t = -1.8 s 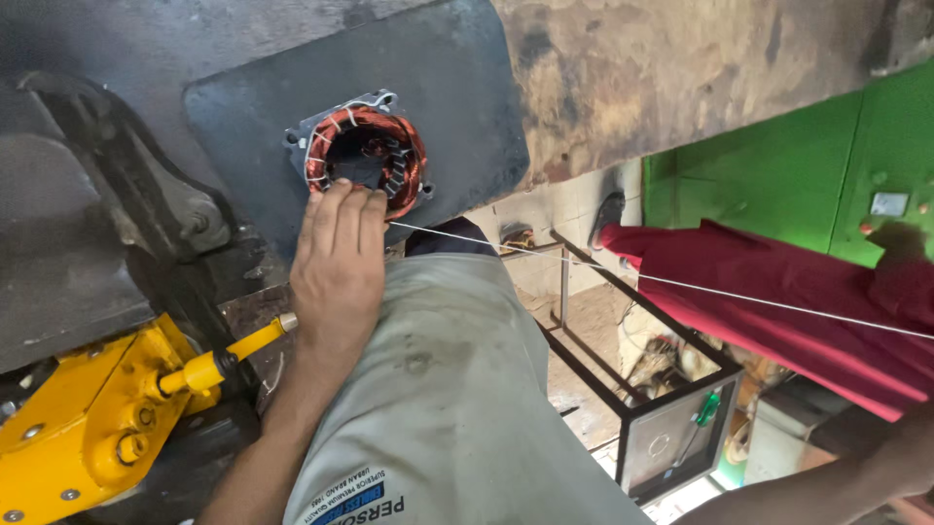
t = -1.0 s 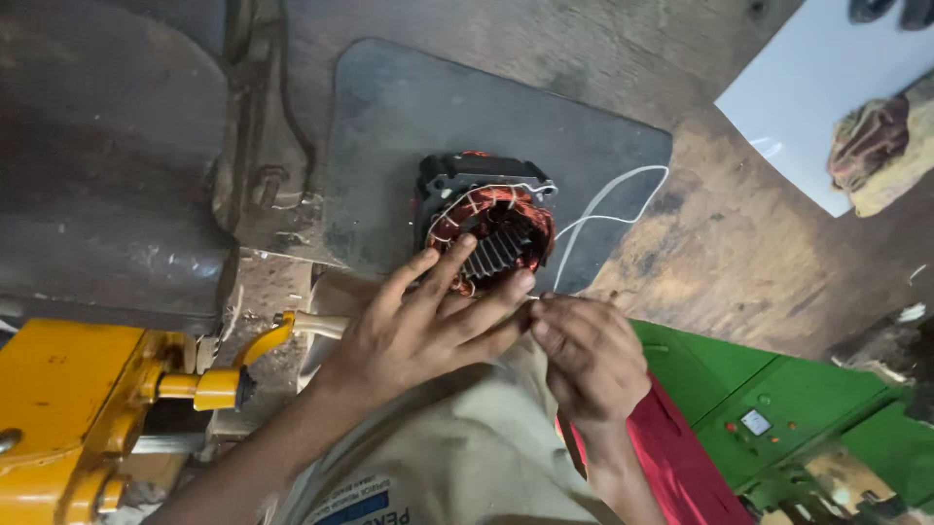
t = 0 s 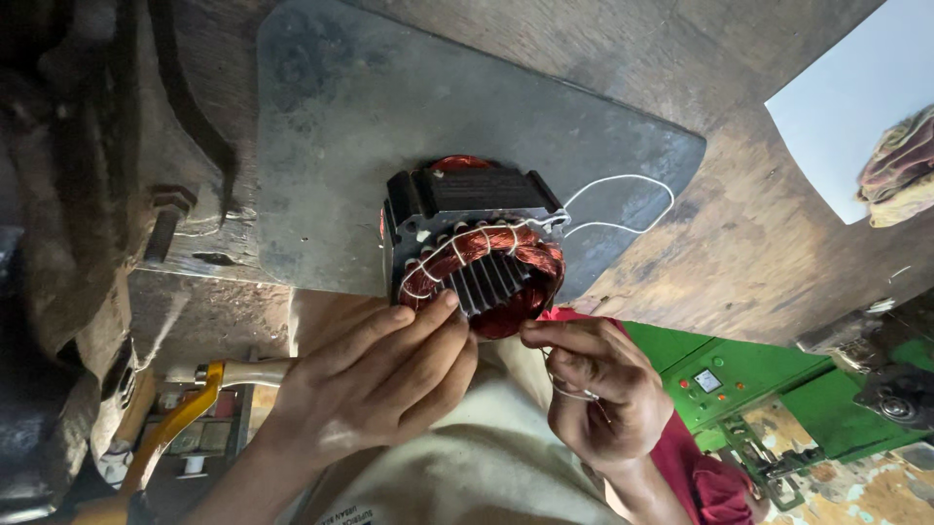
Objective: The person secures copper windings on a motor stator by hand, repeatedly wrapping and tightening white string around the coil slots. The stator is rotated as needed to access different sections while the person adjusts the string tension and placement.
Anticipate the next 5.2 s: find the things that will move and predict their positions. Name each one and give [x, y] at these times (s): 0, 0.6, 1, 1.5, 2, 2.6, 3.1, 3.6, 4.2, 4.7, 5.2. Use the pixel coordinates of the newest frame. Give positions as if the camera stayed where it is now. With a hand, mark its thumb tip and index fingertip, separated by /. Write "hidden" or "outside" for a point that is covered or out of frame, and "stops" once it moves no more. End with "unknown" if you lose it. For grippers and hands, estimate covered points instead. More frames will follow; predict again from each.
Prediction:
motor stator with copper windings: [473, 248] [462, 244] [472, 275] [475, 297] [484, 265] [513, 297] [518, 303] [516, 305] [532, 318] [528, 350] [534, 349]
white lacing string: [616, 204] [608, 224] [609, 226] [618, 234] [621, 209] [632, 264] [614, 301] [535, 341] [463, 191] [544, 445] [521, 398]
left hand: [456, 354]/[471, 345] [434, 364]/[449, 344] [468, 392]/[470, 354] [463, 389]/[474, 356] [466, 417]/[469, 385] [492, 367]/[498, 353] [485, 354]/[496, 355] [482, 354]/[491, 351] [501, 365]/[513, 359] [494, 379]/[510, 389] [497, 382]/[507, 386]
right hand: [561, 346]/[571, 354] [540, 345]/[554, 334] [535, 390]/[559, 370] [529, 408]/[517, 376] [539, 368]/[514, 336] [528, 326]/[555, 333] [521, 349]/[544, 356] [525, 333]/[565, 326] [490, 352]/[505, 354] [631, 353]/[735, 434] [703, 333]/[832, 286]

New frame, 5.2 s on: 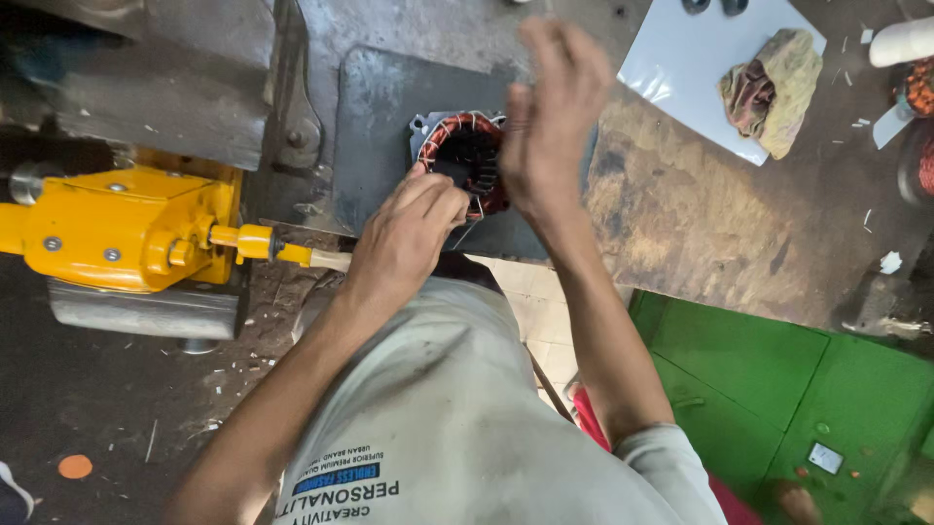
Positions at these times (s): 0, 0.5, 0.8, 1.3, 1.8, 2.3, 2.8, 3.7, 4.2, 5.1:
white lacing string: [470, 222] [479, 192] [475, 225] [484, 217] [493, 212] [505, 220] [489, 197] [484, 196] [486, 203] [479, 232]
left hand: [453, 216]/[457, 208] [453, 222]/[475, 194] [457, 227]/[466, 199] [459, 227]/[479, 199] [455, 225]/[478, 204] [457, 222]/[475, 209] [463, 225]/[463, 188] [457, 214]/[464, 182] [461, 219]/[469, 184] [463, 233]/[477, 198]
right hand: [521, 92]/[539, 34] [531, 187]/[530, 185] [468, 254]/[474, 258] [507, 268]/[515, 238] [530, 253]/[499, 261] [536, 199]/[514, 194] [491, 224]/[483, 190] [480, 213]/[473, 182] [482, 220]/[474, 183] [480, 240]/[501, 255]

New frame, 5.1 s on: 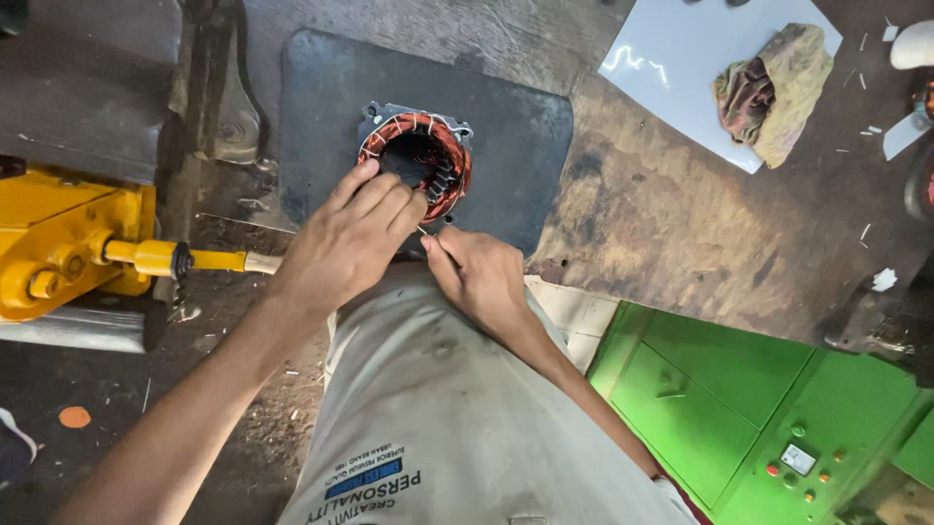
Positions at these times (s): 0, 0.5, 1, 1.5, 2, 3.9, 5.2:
motor stator with copper windings: [416, 162] [414, 155] [405, 147] [400, 148] [409, 148] [399, 170] [380, 148]
white lacing string: [425, 232] [430, 229] [424, 225] [436, 222] [445, 201] [620, 243] [611, 223]
left hand: [403, 236]/[419, 197] [394, 224]/[423, 180] [411, 219]/[416, 178] [423, 218]/[416, 182] [407, 225]/[414, 184] [399, 236]/[406, 202] [381, 240]/[392, 214]
right hand: [425, 241]/[450, 257] [432, 234]/[452, 251] [425, 229]/[441, 249] [436, 220]/[457, 241] [431, 216]/[430, 179] [814, 269]/[870, 237] [423, 216]/[396, 184]

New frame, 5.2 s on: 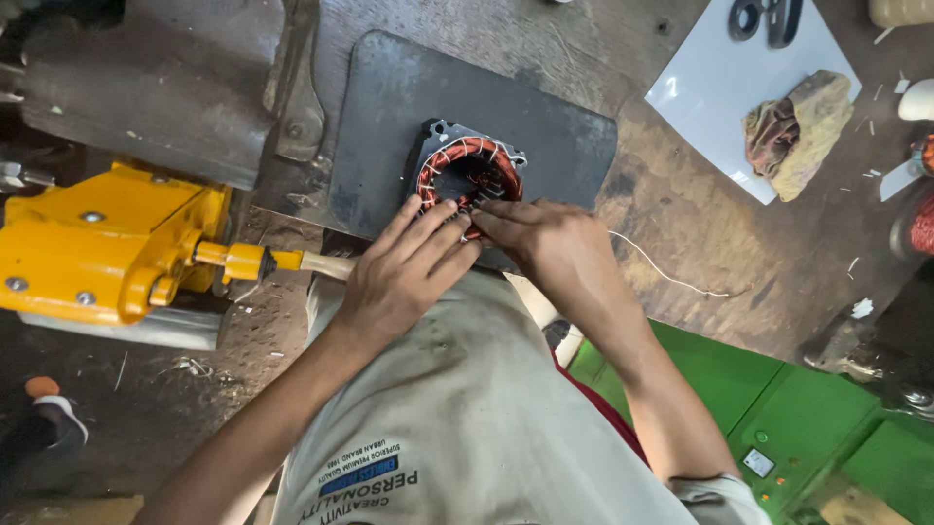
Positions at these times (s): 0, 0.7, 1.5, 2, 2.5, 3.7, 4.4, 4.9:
white lacing string: [657, 268] [641, 250] [641, 250] [609, 252] [571, 267] hidden [520, 174] [537, 172]
left hand: [455, 264]/[468, 242] [467, 260]/[461, 245] [461, 268]/[471, 242] [448, 270]/[470, 244] [445, 268]/[468, 244] [452, 258]/[459, 234] [454, 236]/[448, 215] [449, 244]/[442, 230]
right hand: [499, 248]/[478, 215] [498, 236]/[472, 223] [495, 252]/[476, 217] [545, 270]/[574, 225] [710, 333]/[715, 325] unknown

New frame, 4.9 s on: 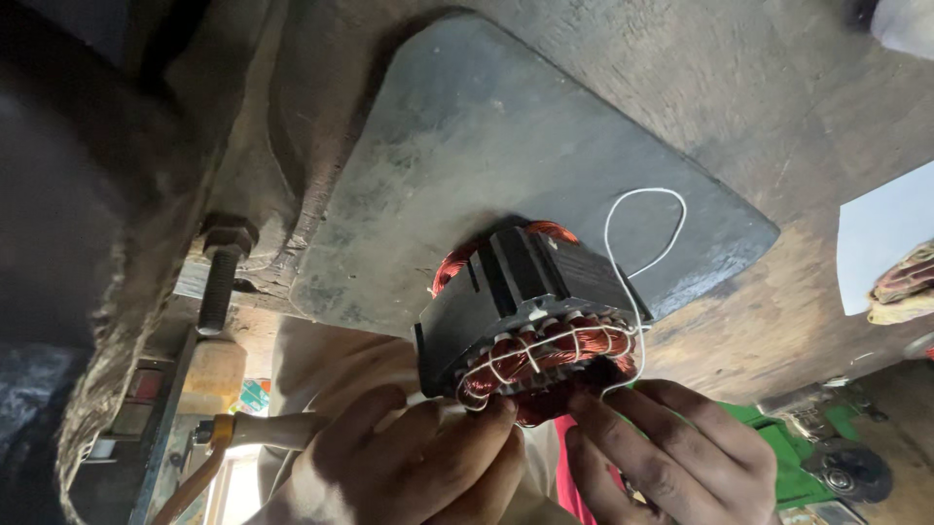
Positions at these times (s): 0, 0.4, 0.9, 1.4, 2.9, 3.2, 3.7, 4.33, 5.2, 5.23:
motor stator with copper windings: [528, 321] [527, 329] [531, 336] [535, 333] [595, 382] [588, 393] [601, 384] [607, 380] [629, 428] [631, 429]
white lacing string: [635, 251] [642, 262] [643, 264] [642, 264] [655, 435] [632, 424] [641, 421] [503, 298] [635, 387] [634, 374]
left hand: [499, 434]/[500, 436] [497, 437]/[498, 427] [499, 440]/[496, 423] [509, 439]/[499, 426] [542, 424]/[556, 411] [542, 429]/[558, 417] [544, 421]/[562, 409] [548, 419]/[561, 416] [557, 447]/[571, 462] [556, 447]/[572, 463]
right hand: [578, 423]/[579, 432] [575, 459]/[588, 454] [576, 449]/[583, 421] [571, 451]/[581, 426] [523, 416]/[548, 421] [521, 400]/[545, 395] [532, 386]/[561, 400] [496, 390]/[494, 379] [676, 308]/[704, 308] [683, 298]/[708, 296]

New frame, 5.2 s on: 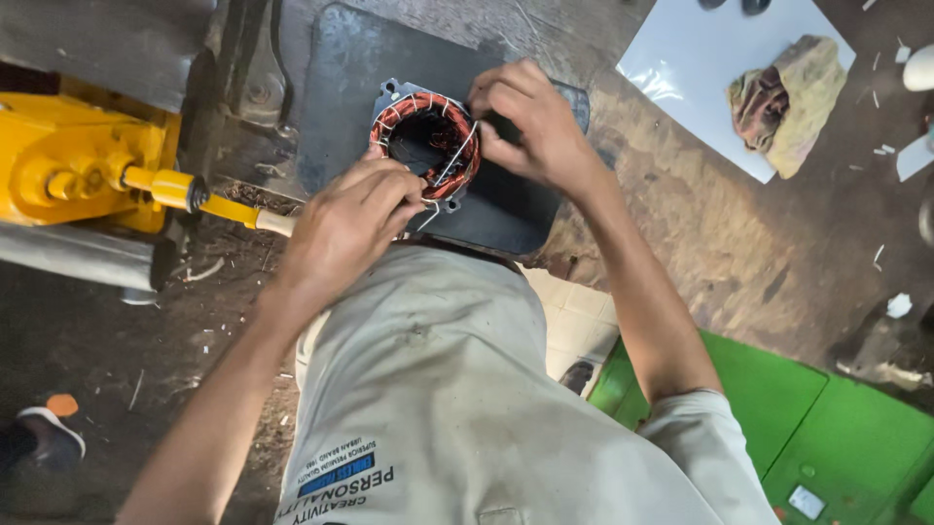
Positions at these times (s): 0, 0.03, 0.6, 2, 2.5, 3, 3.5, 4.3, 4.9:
motor stator with copper windings: [423, 141] [427, 143] [426, 135] [421, 122] [421, 114] [419, 120] [406, 125] stops
white lacing string: [455, 156] [459, 156] [469, 175] [432, 178] [431, 174] [444, 182] [416, 224] [479, 277] [437, 212]
left hand: [421, 209]/[413, 190] [420, 210]/[413, 190] [411, 200]/[417, 173] [407, 217]/[425, 186] [415, 205]/[429, 177] [413, 206]/[427, 179] [393, 210]/[405, 185] [393, 217]/[414, 187] [406, 199]/[418, 171]
right hand: [486, 130]/[486, 111] [492, 128]/[491, 109] [507, 173]/[505, 165] [446, 190]/[436, 159] [442, 179]/[435, 153] [467, 192]/[472, 178] [423, 160]/[445, 120] [539, 350]/[541, 342] [456, 231]/[445, 259]

